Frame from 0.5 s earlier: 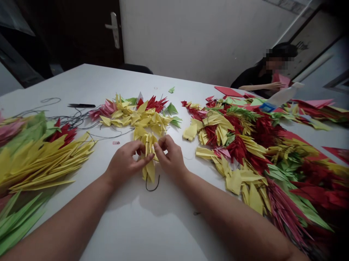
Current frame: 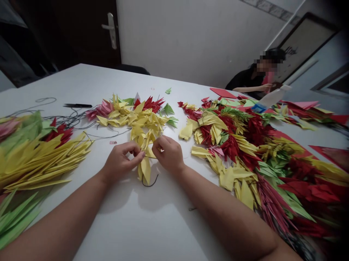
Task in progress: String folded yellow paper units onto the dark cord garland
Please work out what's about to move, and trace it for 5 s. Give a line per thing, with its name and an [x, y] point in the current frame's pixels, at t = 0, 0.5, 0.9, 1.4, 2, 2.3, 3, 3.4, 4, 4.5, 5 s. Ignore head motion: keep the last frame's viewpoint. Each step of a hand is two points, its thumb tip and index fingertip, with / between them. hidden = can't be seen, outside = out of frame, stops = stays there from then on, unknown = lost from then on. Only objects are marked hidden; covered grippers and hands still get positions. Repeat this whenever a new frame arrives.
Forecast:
left hand: [145, 153]/[137, 159] [146, 151]/[142, 159] [151, 154]/[142, 161] [146, 144]/[137, 151] [140, 143]/[132, 151] [140, 142]/[131, 150] [141, 142]/[133, 149] [138, 143]/[133, 138] [148, 155]/[145, 161] [146, 154]/[144, 160] [148, 155]/[148, 158]
right hand: [155, 145]/[159, 150] [156, 143]/[159, 151] [156, 143]/[162, 149] [152, 144]/[154, 144] [144, 146]/[153, 146] [145, 146]/[152, 146] [135, 211]/[143, 184] [152, 175]/[148, 174] [156, 166]/[152, 168] [160, 159]/[158, 161] [151, 154]/[163, 154]

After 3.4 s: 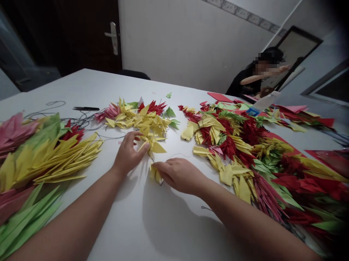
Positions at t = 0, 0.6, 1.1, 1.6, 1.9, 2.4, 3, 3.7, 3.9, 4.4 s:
yellow paper crane garland on dark cord: [153, 148] [158, 148] [158, 147] [158, 146] [157, 146] [156, 145] [156, 146] [155, 141] [153, 141] [158, 141]
left hand: [147, 142]/[142, 138] [157, 153]/[154, 158] [155, 152]/[152, 157] [157, 152]/[156, 156] [156, 151]/[159, 149] [156, 148]/[154, 154] [156, 147]/[153, 154] [150, 143]/[148, 149] [153, 147]/[150, 153] [142, 139]/[141, 140]
right hand: [161, 171]/[156, 170] [165, 162]/[162, 163] [168, 156]/[166, 157] [159, 151]/[169, 152] [160, 152]/[167, 152] [159, 152]/[168, 152] [158, 154]/[167, 152] [153, 159]/[158, 152] [158, 150]/[163, 156] [170, 130]/[175, 138]

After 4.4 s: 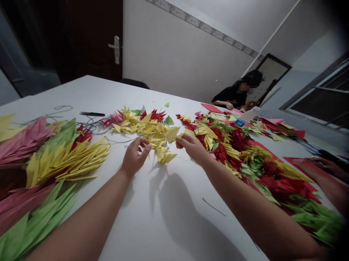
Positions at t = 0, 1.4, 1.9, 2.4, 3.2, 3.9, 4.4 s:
yellow paper crane garland on dark cord: [163, 145] [166, 149] [171, 98] [188, 101] [163, 186] [164, 184] [165, 181]
left hand: [150, 143]/[148, 144] [154, 147]/[152, 150] [159, 157]/[146, 135] [142, 152]/[137, 140] unknown
right hand: [174, 136]/[177, 143] [179, 135]/[184, 138] [214, 2]/[222, 1] outside [206, 160]/[208, 164] stops

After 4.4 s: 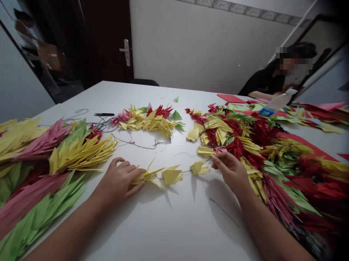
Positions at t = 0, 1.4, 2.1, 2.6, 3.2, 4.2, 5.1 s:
yellow paper crane garland on dark cord: [165, 176] [161, 172] [164, 169] [163, 166] [165, 159] stops
left hand: [143, 180]/[145, 173] [118, 182]/[117, 159] [149, 189]/[146, 164] [181, 192]/[173, 166] [198, 198]/[194, 170] [153, 173]/[147, 153] [201, 191]/[198, 164]
right hand: [211, 156]/[213, 160] [212, 156]/[215, 159] [209, 157]/[210, 161] [210, 157]/[211, 161] [211, 157]/[212, 161] [205, 160]/[206, 164] [209, 158]/[210, 163]

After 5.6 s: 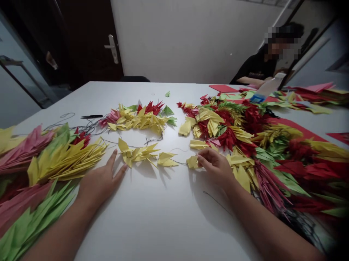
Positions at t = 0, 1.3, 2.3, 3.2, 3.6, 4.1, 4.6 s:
left hand: [123, 163]/[111, 149] [184, 181]/[184, 158] [124, 151]/[114, 142] [129, 154]/[129, 150] [131, 153]/[129, 152] [128, 155]/[126, 153] [129, 151]/[125, 153]

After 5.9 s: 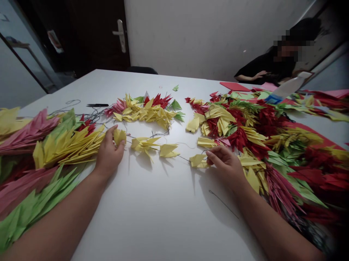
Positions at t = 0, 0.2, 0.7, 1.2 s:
left hand: [124, 140]/[117, 126] [126, 140]/[120, 127] [132, 144]/[132, 138] [134, 145]/[134, 142]

